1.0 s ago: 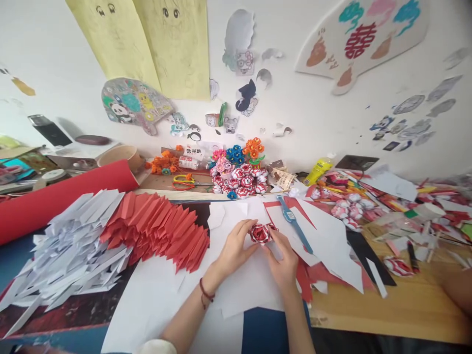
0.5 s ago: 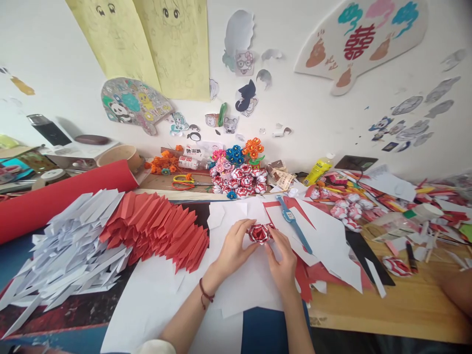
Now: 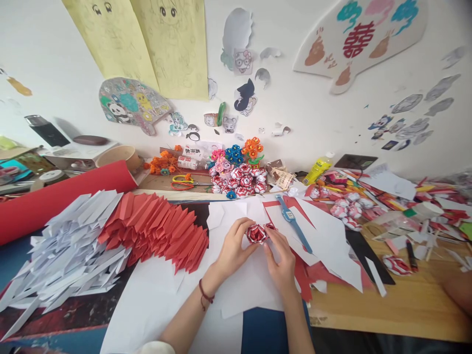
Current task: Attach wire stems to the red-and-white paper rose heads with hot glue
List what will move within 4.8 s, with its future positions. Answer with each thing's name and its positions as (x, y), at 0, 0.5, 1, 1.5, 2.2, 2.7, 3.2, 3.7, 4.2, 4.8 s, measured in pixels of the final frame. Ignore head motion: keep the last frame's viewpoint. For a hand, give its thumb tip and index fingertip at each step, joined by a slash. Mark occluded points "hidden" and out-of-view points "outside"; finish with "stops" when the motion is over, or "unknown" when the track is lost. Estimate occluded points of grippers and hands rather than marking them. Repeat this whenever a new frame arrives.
red-and-white paper rose head: (256, 234) (256, 233) (262, 234) (258, 239) (254, 245) (256, 248) (261, 249) (263, 251) (262, 253) (261, 255)
left hand: (258, 243)/(256, 224) (259, 244)/(257, 224) (260, 240)/(261, 221) (257, 242)/(259, 229) (255, 248)/(255, 234) (253, 253)/(249, 234) (249, 254)/(256, 248) (250, 253)/(258, 249) (251, 258)/(257, 253) (252, 270)/(260, 262)
right hand: (267, 245)/(267, 229) (266, 244)/(268, 229) (265, 246)/(273, 230) (261, 252)/(268, 236) (260, 257)/(266, 241) (263, 257)/(269, 240) (261, 258)/(267, 243) (262, 259)/(269, 242) (264, 260)/(268, 246) (261, 262)/(266, 248)

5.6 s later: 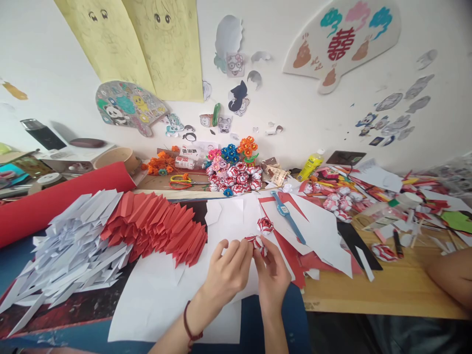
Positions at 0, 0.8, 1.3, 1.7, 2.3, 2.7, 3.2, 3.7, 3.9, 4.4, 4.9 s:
red-and-white paper rose head: (257, 245) (255, 246) (252, 254) (255, 259) (266, 248) (263, 244) (259, 241) (257, 235) stops
left hand: (247, 251)/(252, 245) (246, 264)/(253, 253) (242, 256)/(249, 252) (249, 263)/(251, 262) (252, 264)/(260, 233) (255, 255)/(260, 232) (257, 251)/(260, 226) (257, 246)/(254, 224) (260, 246)/(256, 223) (259, 247)/(256, 225) (254, 250)/(251, 226)
right hand: (256, 252)/(262, 240) (254, 253)/(262, 240) (248, 266)/(251, 241) (246, 268)/(250, 246) (260, 253)/(270, 238) (259, 249)/(266, 233) (262, 250)/(265, 231) (259, 244)/(266, 229) (259, 244)/(266, 229) (259, 245)/(262, 229) (260, 247)/(263, 232)

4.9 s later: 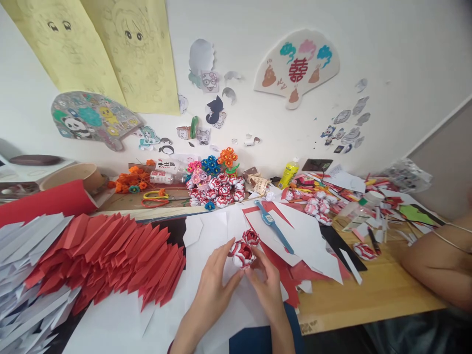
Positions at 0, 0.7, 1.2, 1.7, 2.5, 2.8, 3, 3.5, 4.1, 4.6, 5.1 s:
red-and-white paper rose head: (242, 254) (237, 255) (232, 251) (230, 251) (231, 250) (229, 250) (229, 250) (230, 249) (213, 250) (213, 250) (218, 251)
red-and-white paper rose head: (251, 238) (251, 238) (251, 238) (251, 238) (251, 238) (251, 239) (251, 243) (260, 245) (231, 268) stops
left hand: (239, 269)/(235, 240) (238, 265)/(231, 242) (233, 262)/(227, 240) (229, 260)/(226, 242) (231, 259)/(226, 241) (229, 259)/(225, 242) (229, 259)/(225, 242) (231, 259)/(224, 240) (219, 257)/(206, 245) (219, 258)/(206, 246) (223, 260)/(210, 245)
right hand: (246, 264)/(249, 246) (246, 264)/(244, 247) (241, 264)/(238, 277) (241, 265)/(238, 276) (260, 249)/(266, 240) (244, 246)/(256, 229) (247, 246)/(254, 233) (255, 243)/(271, 231) (257, 251)/(263, 235) (272, 275)/(275, 265) (277, 275)/(275, 265)

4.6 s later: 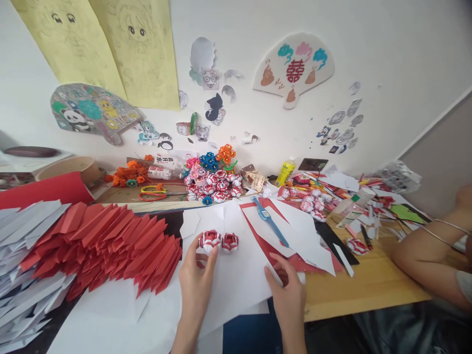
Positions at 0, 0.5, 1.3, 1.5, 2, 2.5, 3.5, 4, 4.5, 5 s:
red-and-white paper rose head: (209, 240) (214, 241) (222, 233) (220, 232) (221, 234) (220, 238) stops
left hand: (215, 246)/(203, 237) (219, 249)/(207, 235) (224, 241)/(219, 227) (225, 239)/(219, 226) (221, 242)/(219, 224) (220, 247)/(215, 225) (218, 240)/(214, 223) (225, 195)/(221, 188) (229, 194)/(222, 177) (232, 200)/(227, 185)
right hand: (267, 264)/(271, 256) (271, 264)/(271, 255) (236, 247)/(249, 227) (235, 248)/(252, 231) (237, 251)/(246, 232) (235, 251)/(246, 227) unknown

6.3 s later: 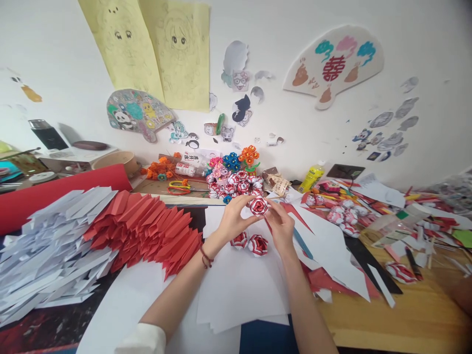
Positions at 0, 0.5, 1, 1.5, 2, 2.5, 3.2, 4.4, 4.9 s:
red-and-white paper rose head: (258, 206) (259, 207) (258, 209) (257, 209) (250, 219) (251, 226) stops
red-and-white paper rose head: hidden hidden hidden hidden (256, 193) (257, 192) (264, 186) (264, 203) (269, 230)
left hand: (263, 217)/(259, 198) (265, 218)/(259, 200) (265, 219)/(260, 201) (263, 222)/(260, 199) (253, 227)/(253, 212) (244, 208)/(250, 208) (243, 208)/(249, 201) (238, 208)/(249, 200) (235, 211)/(245, 209)
right hand: (266, 211)/(265, 201) (267, 211)/(267, 204) (266, 212)/(265, 206) (265, 211)/(265, 204) (279, 208)/(276, 203) (260, 191)/(263, 190) (259, 193)/(268, 177) (262, 212)/(271, 196) (269, 237)/(273, 218)

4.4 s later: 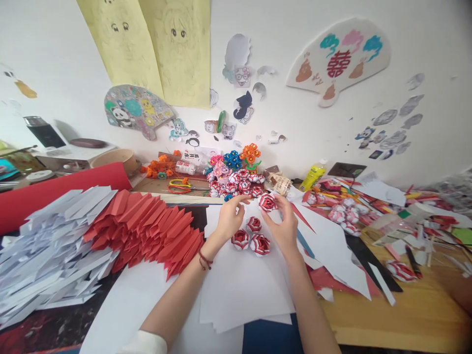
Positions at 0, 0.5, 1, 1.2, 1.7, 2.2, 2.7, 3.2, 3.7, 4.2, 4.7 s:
red-and-white paper rose head: (267, 203) (271, 229) (268, 233) (268, 233) (268, 233) (268, 233) (268, 233) (268, 233) (268, 233) (268, 233) hidden
red-and-white paper rose head: (257, 191) (257, 191) (257, 191) (257, 191) (269, 184) (257, 206) (243, 204) (236, 217) stops
red-and-white paper rose head: hidden hidden hidden hidden hidden hidden (245, 189) (245, 189) (253, 187) (257, 202) (259, 222)
left hand: (240, 208)/(251, 199) (237, 210)/(247, 208) (235, 214)/(244, 212) (235, 214)/(244, 212) (237, 211)/(246, 207) (256, 216)/(255, 197) (243, 211)/(242, 196) (227, 222)/(236, 209) (222, 212)/(231, 205) (230, 212)/(236, 210) (237, 212)/(240, 207)
right hand: (264, 211)/(274, 195) (271, 237)/(275, 217) (278, 221)/(277, 208) (261, 192)/(263, 186) (264, 187)/(269, 180) (256, 211)/(260, 195) (280, 206)/(278, 200) (265, 205)/(261, 204) (251, 191)/(254, 186) (262, 216)/(260, 202) (261, 236)/(257, 222)

